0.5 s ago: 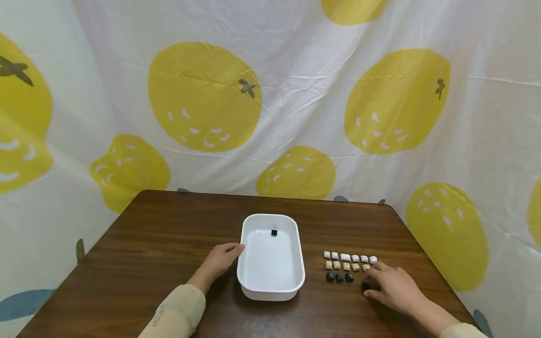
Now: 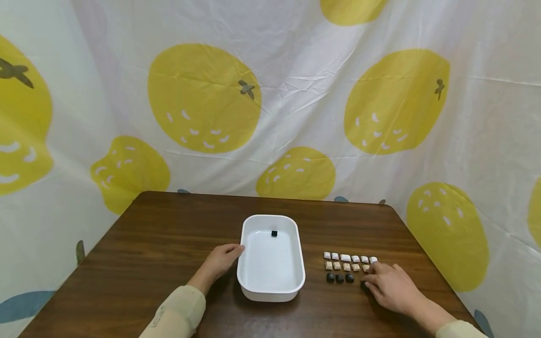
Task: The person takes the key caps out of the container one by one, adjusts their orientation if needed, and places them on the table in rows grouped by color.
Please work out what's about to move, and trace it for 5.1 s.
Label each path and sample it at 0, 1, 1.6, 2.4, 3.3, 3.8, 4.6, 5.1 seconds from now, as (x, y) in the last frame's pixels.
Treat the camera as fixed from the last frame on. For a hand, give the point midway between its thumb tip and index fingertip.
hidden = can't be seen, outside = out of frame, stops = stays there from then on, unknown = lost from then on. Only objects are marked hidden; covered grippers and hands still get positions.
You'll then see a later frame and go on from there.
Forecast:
black key cap: (364, 285) (353, 289) (341, 289) (360, 284) (364, 279) (363, 279) (359, 278) (359, 278)
right hand: (361, 277) (360, 283) (342, 285) (355, 279) (359, 275) (360, 276) (337, 245) (282, 230)

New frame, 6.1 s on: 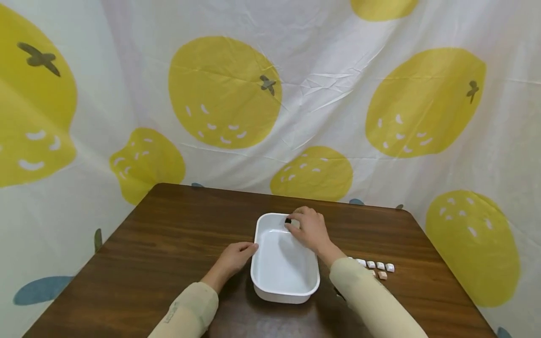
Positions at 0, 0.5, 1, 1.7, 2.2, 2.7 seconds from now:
black key cap: (288, 221) (327, 217) (350, 236) (391, 287) (387, 287) hidden
right hand: (289, 220) (326, 210) (349, 234) (386, 280) (383, 280) unknown

